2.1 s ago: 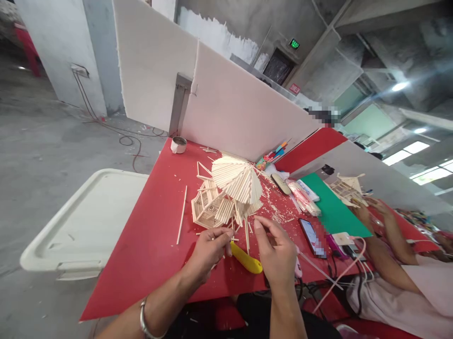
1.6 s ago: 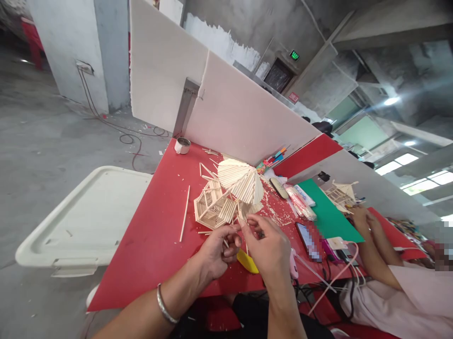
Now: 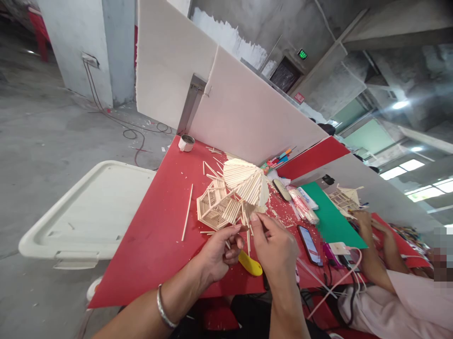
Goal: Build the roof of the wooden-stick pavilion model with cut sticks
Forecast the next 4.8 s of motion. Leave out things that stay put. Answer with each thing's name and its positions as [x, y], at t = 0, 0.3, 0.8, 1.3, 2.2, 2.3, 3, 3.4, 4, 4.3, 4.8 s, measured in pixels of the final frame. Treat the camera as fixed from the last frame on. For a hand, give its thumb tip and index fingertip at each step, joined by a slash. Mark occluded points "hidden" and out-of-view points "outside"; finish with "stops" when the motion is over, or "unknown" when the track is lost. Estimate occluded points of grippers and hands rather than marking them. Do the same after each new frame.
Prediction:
left hand: [241, 227]/[245, 230] [244, 227]/[244, 230] [247, 225]/[242, 234] [245, 221]/[240, 230] [240, 220]/[232, 232] [239, 220]/[230, 233] [241, 221]/[229, 235] stops
right hand: [255, 216]/[252, 215] [260, 226]/[255, 220] [254, 231]/[248, 224] [261, 229]/[250, 215] [256, 227]/[248, 214] [256, 227]/[248, 214] [255, 228]/[247, 213] [255, 228]/[248, 213] [255, 229]/[248, 213] [250, 228]/[248, 213] [249, 225]/[246, 214]

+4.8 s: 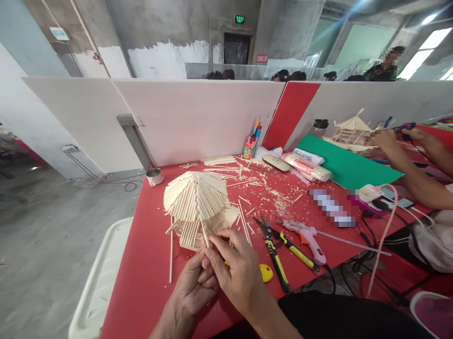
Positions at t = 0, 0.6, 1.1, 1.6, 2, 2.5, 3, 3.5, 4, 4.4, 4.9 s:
right hand: [212, 249]/[207, 236] [212, 249]/[207, 237] [212, 249]/[208, 237] [212, 251]/[208, 233] [205, 251]/[204, 229] [204, 252]/[205, 230] [203, 253]/[204, 230] [206, 251]/[204, 229] stops

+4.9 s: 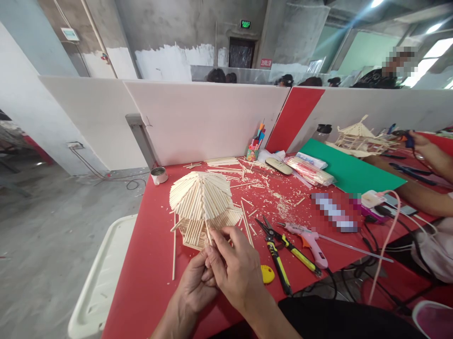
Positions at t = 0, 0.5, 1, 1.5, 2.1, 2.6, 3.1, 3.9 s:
short wooden stick: [208, 234] [208, 234] [208, 235] [208, 235] [208, 235] [209, 235] [209, 234] [218, 269]
left hand: [215, 246]/[205, 266] [215, 245]/[205, 266] [217, 247]/[205, 266] [217, 248]/[205, 266] [217, 245]/[205, 265] [217, 248]/[205, 264] [218, 248]/[207, 263] [213, 270]/[217, 262]
right hand: [212, 248]/[209, 227] [211, 248]/[209, 227] [212, 250]/[209, 228] [212, 249]/[209, 228] [211, 249]/[209, 227] [212, 249]/[208, 227] [211, 249]/[209, 227] [226, 283]/[220, 267]

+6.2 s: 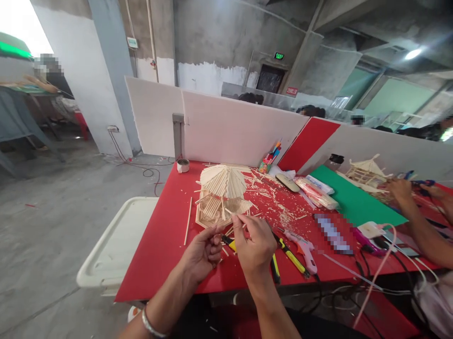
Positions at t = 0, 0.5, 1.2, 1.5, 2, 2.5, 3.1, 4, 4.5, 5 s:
short wooden stick: [229, 213] [222, 210] [222, 211] [223, 211] [227, 240] [244, 238] [247, 232] [244, 233] [241, 232] [244, 239]
cut wooden stick: [224, 251] [218, 256] [208, 263] [208, 263] hidden hidden hidden hidden hidden hidden
yellow and black cutting pliers: [282, 250] [282, 250] [282, 250] [282, 250] [282, 250] [276, 239] [303, 239] [254, 258] [254, 258] [247, 262]
left hand: [218, 226]/[221, 228] [218, 220]/[220, 226] [207, 217]/[210, 227] [211, 219]/[214, 227] [234, 242]/[230, 245] [250, 244]/[245, 240] [253, 239]/[246, 234] [251, 239]/[241, 236] [248, 236]/[239, 237] [252, 242]/[244, 240]
right hand: [237, 218]/[236, 216] [227, 216]/[225, 214] [225, 218]/[225, 215] [227, 222]/[224, 218] [252, 261]/[249, 251] [272, 260]/[285, 241] [321, 261]/[285, 244] [256, 294]/[259, 247] [255, 296]/[256, 250] [250, 295]/[256, 250]

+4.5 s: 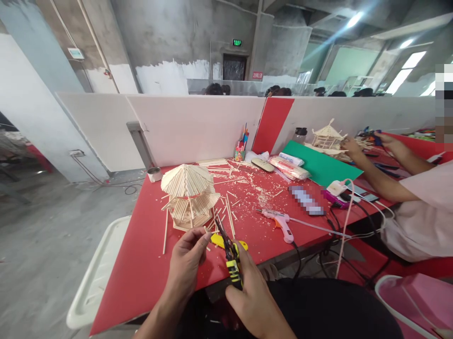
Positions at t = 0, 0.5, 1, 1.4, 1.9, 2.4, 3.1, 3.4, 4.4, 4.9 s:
short wooden stick: [207, 230] [210, 237] [212, 238] [210, 242] [206, 248] [192, 242] [192, 243] [192, 220] [187, 212] [187, 212]
yellow and black cutting pliers: [229, 250] [223, 256] [222, 255] [222, 257] [213, 263] [249, 239] [242, 245] stops
left hand: [211, 232]/[207, 236] [215, 237]/[213, 236] [219, 243]/[216, 244] [221, 247]/[220, 247] [212, 254]/[209, 250] [196, 244]/[196, 245] [192, 235]/[196, 238] [185, 226]/[194, 231] [193, 220]/[190, 236] [194, 221]/[190, 236]
right hand: [233, 286]/[231, 241] [230, 287]/[231, 242] [228, 289]/[230, 245] [225, 293]/[227, 249] [214, 296]/[209, 267] [254, 252]/[260, 231] [201, 252]/[193, 246] [200, 229]/[195, 228] [194, 219]/[190, 218] [194, 219]/[190, 218]

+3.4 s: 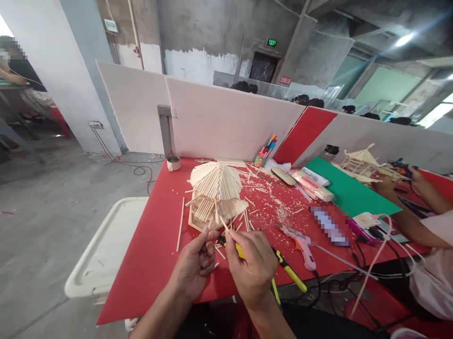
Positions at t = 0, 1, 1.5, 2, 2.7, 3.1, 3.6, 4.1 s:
short wooden stick: [224, 224] [216, 213] [217, 214] [217, 214] [217, 214] [217, 214] [219, 219] [219, 246]
left hand: [210, 226]/[218, 234] [216, 221]/[213, 238] [218, 223]/[214, 239] [216, 223]/[215, 236] [216, 223]/[215, 236] [216, 224]/[215, 235] [212, 232]/[217, 239] [228, 250]/[233, 249]
right hand: [231, 236]/[228, 234] [223, 222]/[220, 220] [223, 223]/[219, 220] [223, 222]/[219, 221] [223, 223]/[220, 220] [223, 223]/[220, 221] [227, 231]/[225, 229] [231, 261]/[224, 267]

